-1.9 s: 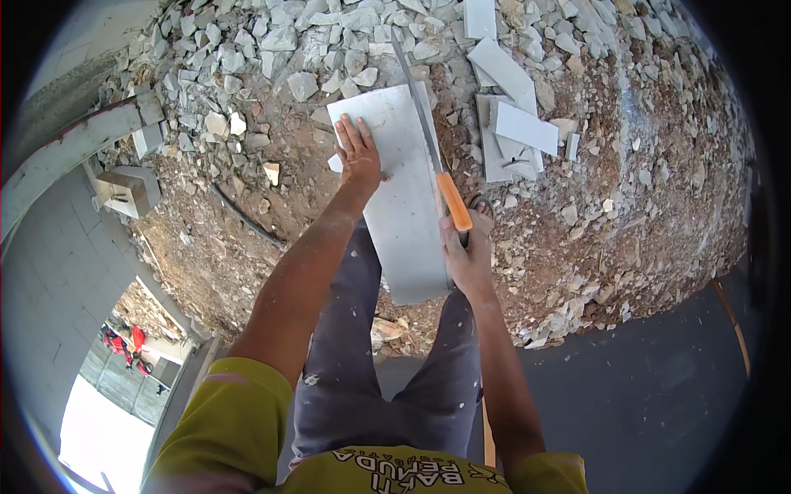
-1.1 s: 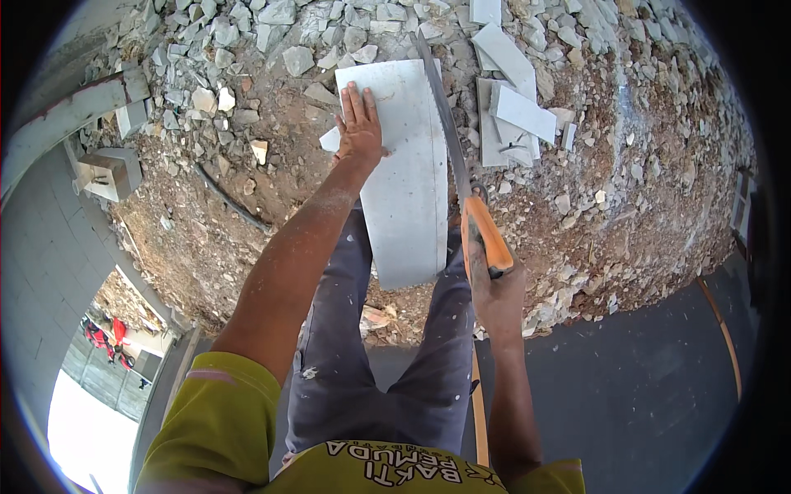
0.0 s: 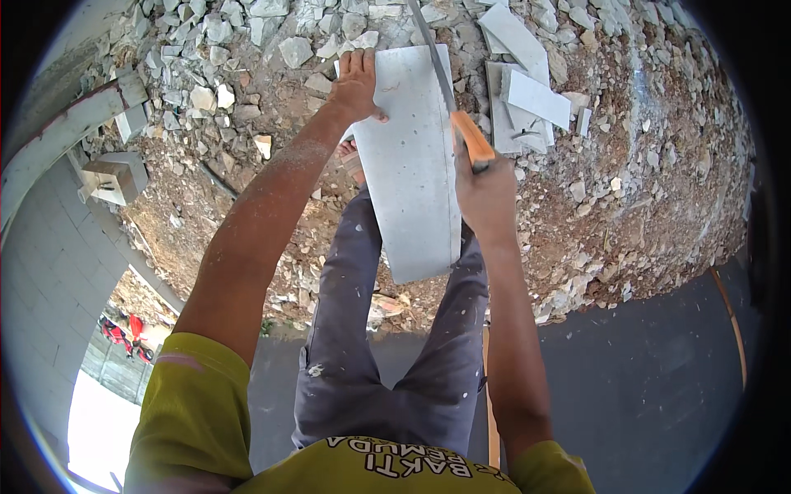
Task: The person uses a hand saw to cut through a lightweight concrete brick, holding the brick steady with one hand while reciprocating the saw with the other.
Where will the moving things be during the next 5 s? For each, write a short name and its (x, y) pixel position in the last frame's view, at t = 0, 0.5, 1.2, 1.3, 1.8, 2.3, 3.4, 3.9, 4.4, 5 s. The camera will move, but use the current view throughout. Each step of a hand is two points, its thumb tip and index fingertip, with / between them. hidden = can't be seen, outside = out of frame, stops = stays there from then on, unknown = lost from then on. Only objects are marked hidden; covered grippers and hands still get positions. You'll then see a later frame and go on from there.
hand saw with orange handle: (454, 109) (453, 91) (454, 188) (458, 116) (456, 96) (455, 132) (459, 162) (465, 130) (455, 102) (452, 194)
right hand: (456, 165)/(461, 178) (459, 142)/(466, 151) (467, 227)/(466, 236) (464, 169)/(466, 187) (463, 147)/(465, 161) (466, 182)/(468, 187) (468, 213)/(469, 220) (468, 187)/(469, 197) (466, 159)/(470, 168) (462, 231)/(461, 234)

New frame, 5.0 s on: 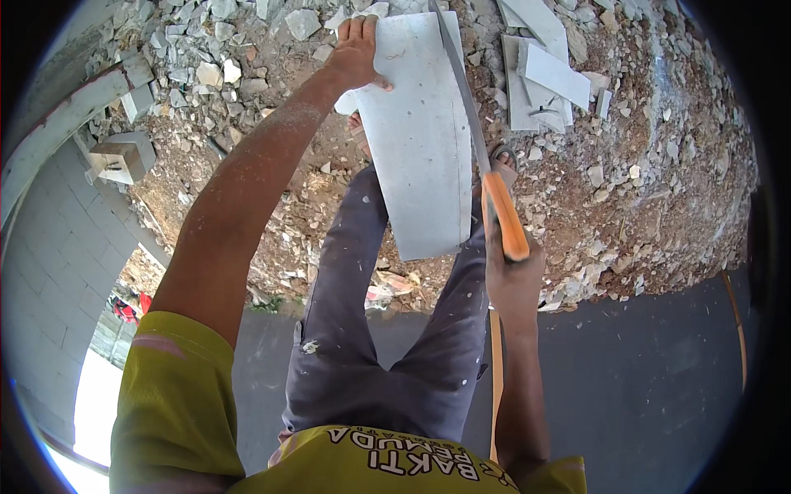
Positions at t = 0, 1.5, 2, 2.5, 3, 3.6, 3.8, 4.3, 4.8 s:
hand saw with orange handle: (484, 168) (497, 149) (496, 110) (490, 125) (496, 198) (512, 187) (499, 156) (499, 174) (499, 174)
left hand: (390, 85)/(375, 17) (398, 88)/(380, 14) (403, 90)/(387, 16) (400, 92)/(381, 16) (404, 33)/(377, 16) (390, 41)/(357, 24) (398, 40)/(363, 23) (395, 46)/(359, 31) (391, 48)/(359, 31)
right hand: (494, 210)/(492, 213) (493, 213)/(495, 214) (485, 174)/(488, 176) (483, 186)/(487, 191) (492, 294)/(500, 269) (509, 277)/(526, 279) (489, 239)/(508, 251) (501, 261)/(513, 270) (507, 267)/(513, 277)

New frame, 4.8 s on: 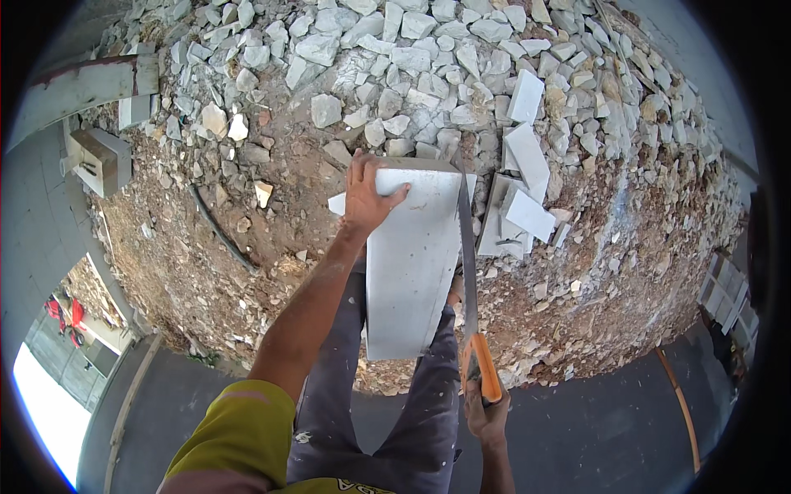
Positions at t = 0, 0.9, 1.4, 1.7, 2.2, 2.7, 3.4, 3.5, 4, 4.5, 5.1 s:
hand saw with orange handle: (471, 315) (462, 323) (458, 333) (451, 282) (452, 296) (453, 267) (456, 255) (471, 306) (473, 297) (466, 247) (454, 275)
left hand: (403, 182)/(380, 156) (389, 183)/(347, 169) (391, 183)/(348, 175) (388, 187)/(347, 179) (388, 189)/(347, 179) (395, 189)/(352, 175) (397, 209)/(385, 187) (400, 207)/(389, 184) (401, 209)/(391, 187) (400, 209)/(390, 187) (395, 210)/(384, 187)
right hand: (470, 384)/(472, 389) (464, 389)/(469, 391) (451, 387)/(460, 391) (450, 333)/(454, 338) (455, 352)/(458, 348) (451, 319)/(453, 322) (464, 306)/(465, 316) (473, 348)/(474, 354) (475, 335)/(474, 337) (466, 303)/(468, 310) (459, 319)/(459, 322)

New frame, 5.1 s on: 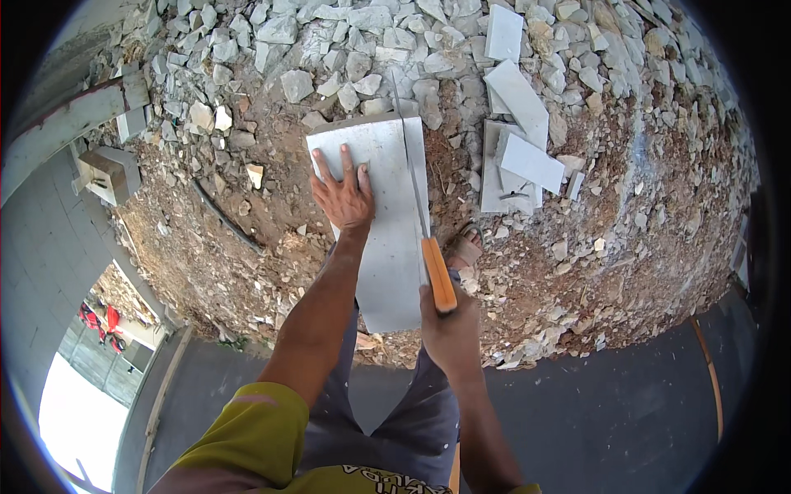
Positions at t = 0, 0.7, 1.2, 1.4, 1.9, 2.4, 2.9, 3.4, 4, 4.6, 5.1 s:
hand saw with orange handle: (424, 232) (438, 196) (431, 216) (443, 290) (437, 224) (435, 181) (411, 215) (423, 265) (427, 180) (437, 296) (434, 228)
left hand: (371, 170)/(354, 148) (379, 163)/(364, 140) (376, 162)/(362, 139) (374, 161)/(360, 139) (380, 161)/(366, 138) (382, 161)/(370, 139) (378, 162)/(364, 141) (367, 164)/(353, 142) (394, 160)/(380, 138) (371, 161)/(358, 140) (379, 161)/(367, 138)
right hand: (431, 284)/(435, 288) (438, 256)/(443, 267) (439, 282)/(441, 290) (445, 332)/(444, 343) (449, 283)/(451, 295) (434, 217)/(441, 238) (444, 267)/(448, 273) (449, 313)/(450, 307) (480, 266)/(466, 273) (469, 346)/(459, 346) (468, 284)/(460, 289)

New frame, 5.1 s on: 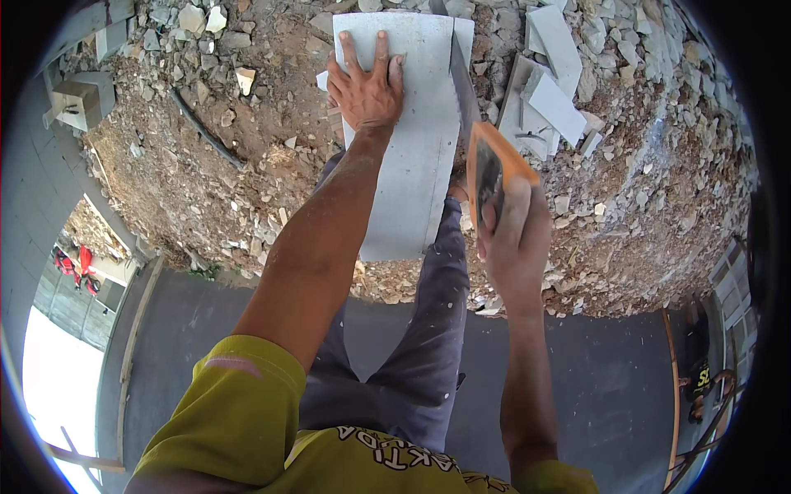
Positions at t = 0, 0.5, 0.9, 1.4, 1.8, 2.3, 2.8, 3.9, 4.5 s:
hand saw with orange handle: (475, 126) (479, 103) (471, 107) (453, 175) (447, 158) (464, 238) (470, 144) (460, 157) (471, 226)
left hand: (390, 62)/(379, 35) (399, 63)/(387, 37) (390, 63)/(378, 37) (376, 60)/(361, 34) (379, 61)/(364, 35) (378, 57)/(363, 31) (391, 58)/(379, 32) (381, 95)/(345, 71) (378, 98)/(346, 75)
right hand: (519, 196)/(494, 206) (506, 165)/(495, 165) (480, 164)/(480, 167) (468, 246)/(473, 234) (466, 231)/(469, 225) (479, 299)/(472, 285) (479, 203)/(477, 195) (450, 214)/(455, 228) (478, 279)/(473, 290)

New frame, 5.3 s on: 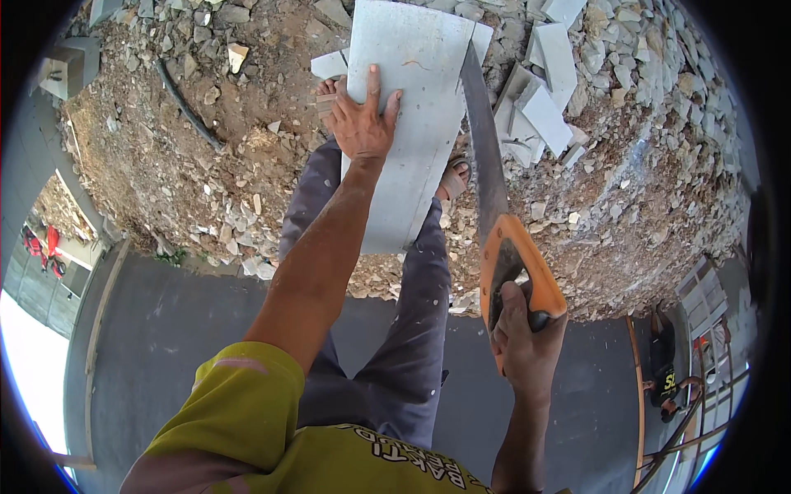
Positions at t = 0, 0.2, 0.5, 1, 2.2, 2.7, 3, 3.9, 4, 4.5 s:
hand saw with orange handle: (494, 212) (493, 119) (499, 128) (486, 134) (483, 144) (485, 227) (488, 131) (474, 218) (478, 236) (487, 153)
right hand: (509, 255)/(500, 277) (506, 179)/(502, 203) (507, 188)/(499, 207) (500, 190)/(493, 200) (502, 204)/(497, 224) (492, 275)/(489, 286) (509, 190)/(503, 212) (481, 263)/(472, 271) (485, 284)/(476, 285) (484, 217)/(488, 217)

